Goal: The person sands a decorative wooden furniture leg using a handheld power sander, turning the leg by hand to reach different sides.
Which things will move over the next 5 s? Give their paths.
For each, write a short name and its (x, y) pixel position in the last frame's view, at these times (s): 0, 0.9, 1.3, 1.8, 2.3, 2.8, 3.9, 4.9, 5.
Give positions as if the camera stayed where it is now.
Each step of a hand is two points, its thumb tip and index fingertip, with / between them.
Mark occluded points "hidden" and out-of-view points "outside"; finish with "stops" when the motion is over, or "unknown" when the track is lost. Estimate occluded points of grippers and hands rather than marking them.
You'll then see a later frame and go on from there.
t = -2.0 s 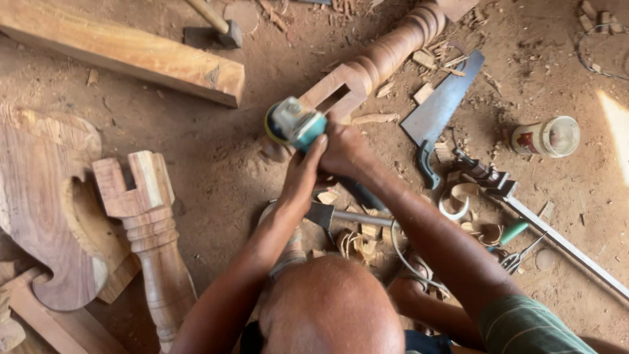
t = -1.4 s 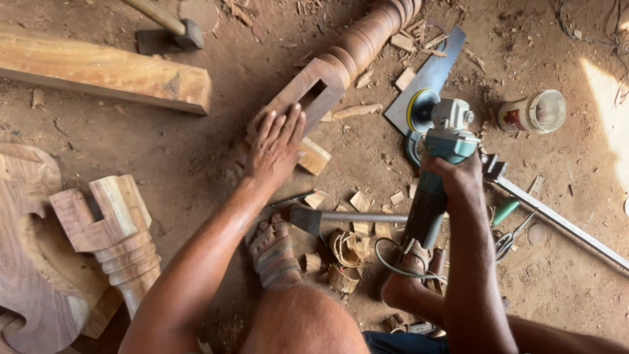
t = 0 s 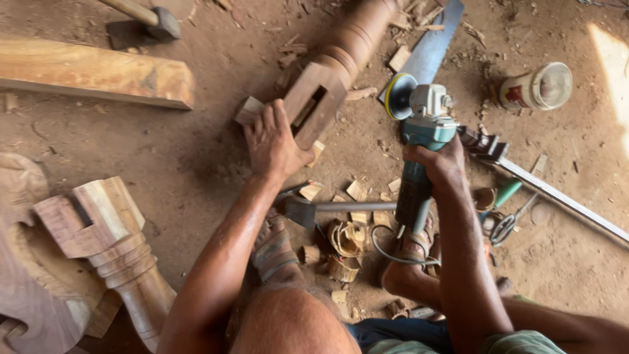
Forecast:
teal handheld power sander: (428, 135) (323, 160) (329, 153) (331, 154) (369, 122) (380, 119) (337, 110) (373, 91) (365, 93)
turned wooden furniture leg with slot: (337, 61) (348, 76) stops
left hand: (313, 153)/(271, 97) (339, 176)/(338, 160) (341, 165)/(342, 154) (341, 167)/(345, 159) (377, 131)/(376, 133) (391, 128)/(392, 130) (348, 121)/(351, 120) (384, 97)/(382, 103) (374, 104)/(369, 101)
right hand: (409, 152)/(423, 128) (323, 176)/(335, 146) (335, 165)/(343, 137) (336, 165)/(345, 137) (363, 134)/(375, 113) (372, 133)/(390, 113) (339, 126)/(359, 92) (359, 103)/(379, 79) (350, 102)/(360, 91)

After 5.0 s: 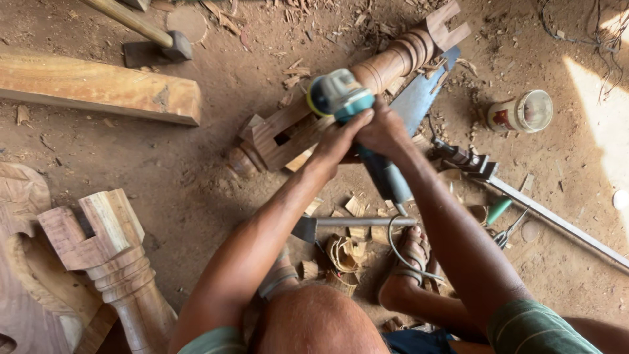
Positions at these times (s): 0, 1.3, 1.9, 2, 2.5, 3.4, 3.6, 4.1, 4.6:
teal handheld power sander: (356, 108) (285, 143) (315, 157) (313, 163) (339, 144) (365, 124) (354, 110) (273, 155) (421, 115)
turned wooden furniture leg with slot: (362, 79) (362, 79) (362, 79) (362, 79) (362, 79) (362, 79) (362, 79) (362, 79) (345, 95)
left hand: (364, 117)/(360, 116) (293, 152)/(296, 148) (320, 170)/(320, 163) (322, 173)/(328, 166) (347, 156)/(351, 156) (375, 132)/(376, 138) (365, 118)/(362, 118) (283, 162)/(290, 156) (297, 124)/(285, 109)
right hand: (342, 117)/(351, 107) (292, 158)/(305, 125) (312, 174)/(323, 146) (314, 176)/(326, 148) (336, 160)/(350, 137) (357, 137)/(374, 120) (344, 122)/(360, 100) (282, 172)/(298, 137) (398, 138)/(409, 108)

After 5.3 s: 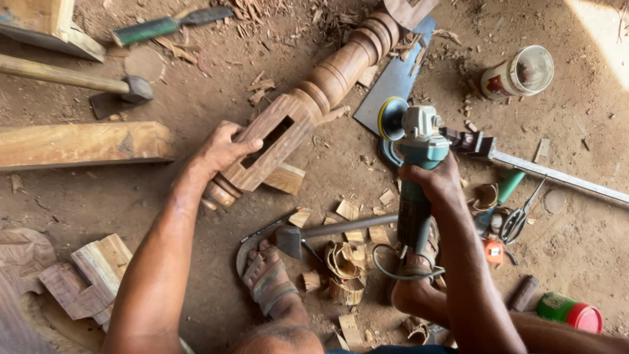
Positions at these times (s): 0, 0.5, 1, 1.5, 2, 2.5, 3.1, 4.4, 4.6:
teal handheld power sander: (423, 153) (402, 157) (342, 194) (299, 207) (331, 181) (351, 161) (310, 190) (331, 172) (370, 142)
left hand: (260, 144)/(246, 132) (263, 178)/(262, 147) (230, 198)/(208, 165) (233, 203)/(219, 174) (237, 205)/(214, 167) (236, 203)/(216, 171) (234, 203)/(223, 173) (235, 204)/(219, 171) (237, 204)/(217, 172)
right hand: (403, 173)/(418, 144) (384, 177)/(400, 142) (335, 216)/(352, 177) (301, 233)/(311, 191) (326, 207)/(340, 173) (343, 184)/(365, 148) (312, 216)/(323, 177) (325, 201)/(342, 164) (357, 168)/(364, 137)

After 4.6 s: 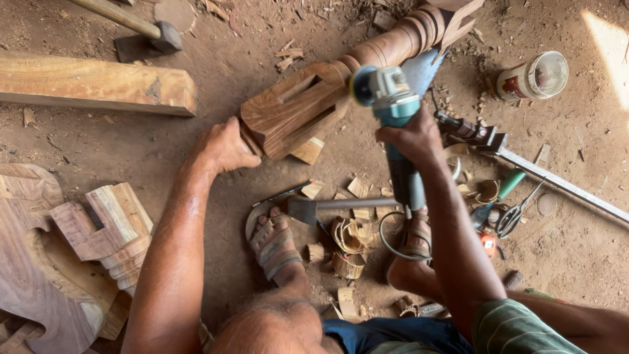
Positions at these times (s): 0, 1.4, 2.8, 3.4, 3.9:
teal handheld power sander: (396, 113) (314, 178) (343, 159) (353, 153) (346, 159)
turned wooden furniture leg with slot: (350, 72) (361, 91) (362, 90) (359, 89) (363, 93)
left hand: (255, 163)/(236, 130) (254, 153)/(244, 125) (257, 156)/(241, 124) (251, 156)/(240, 125) (253, 149)/(244, 123)
right hand: (380, 137)/(390, 108) (318, 203)/(336, 163) (340, 183)/(355, 150) (345, 179)/(371, 141) (340, 184)/(356, 152)

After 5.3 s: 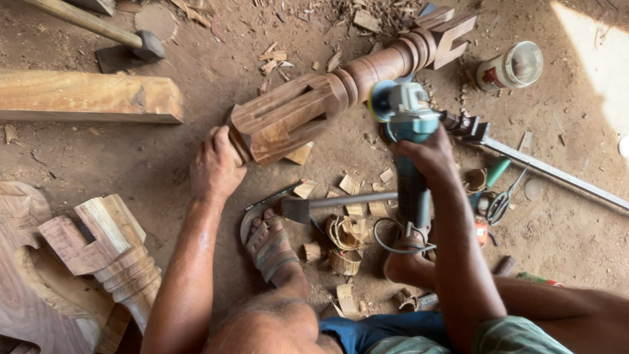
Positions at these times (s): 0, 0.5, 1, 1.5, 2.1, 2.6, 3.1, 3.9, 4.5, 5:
teal handheld power sander: (412, 128) (484, 106) (403, 130) (373, 135) (373, 132) (341, 139) (345, 132) (346, 113) (348, 148) (413, 126)
turned wooden furniture leg with slot: (344, 88) (307, 85) (186, 216) (207, 208) (206, 204) (207, 202) (207, 202) (210, 200) (207, 202) (209, 212)
left hand: (240, 161)/(224, 126) (182, 201)/(155, 177) (82, 323)/(37, 300) (227, 249)/(182, 191) (212, 226)/(191, 172) (217, 225)/(195, 174) (219, 227)/(197, 176) (220, 224)/(200, 173) (225, 225)/(195, 168) (236, 199)/(234, 175)
right hand: (390, 148)/(407, 118) (454, 126)/(476, 90) (390, 152)/(405, 118) (364, 160)/(381, 120) (364, 156)/(377, 126) (342, 166)/(349, 125) (348, 155)/(363, 104) (343, 138)/(346, 110) (351, 174)/(368, 137) (398, 145)/(413, 119)

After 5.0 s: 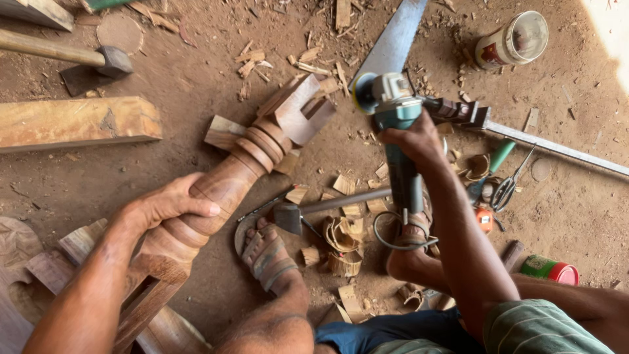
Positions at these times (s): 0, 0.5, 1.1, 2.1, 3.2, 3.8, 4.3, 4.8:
teal handheld power sander: (397, 117) (371, 124) (338, 108) (337, 121) (322, 109) (313, 99) (305, 88) (291, 102)
left hand: (216, 210)/(217, 183) (228, 221)/(187, 181) (231, 220)/(188, 182) (230, 217)/(191, 180) (231, 217)/(191, 178) (233, 209)/(190, 172) (228, 224)/(189, 188) (228, 223)/(190, 185)
right hand: (382, 139)/(398, 109) (363, 153)/(382, 106) (334, 136)/(345, 101) (334, 146)/(341, 103) (320, 136)/(329, 95) (299, 133)/(293, 105) (297, 120)/(294, 86) (294, 119)/(289, 78)

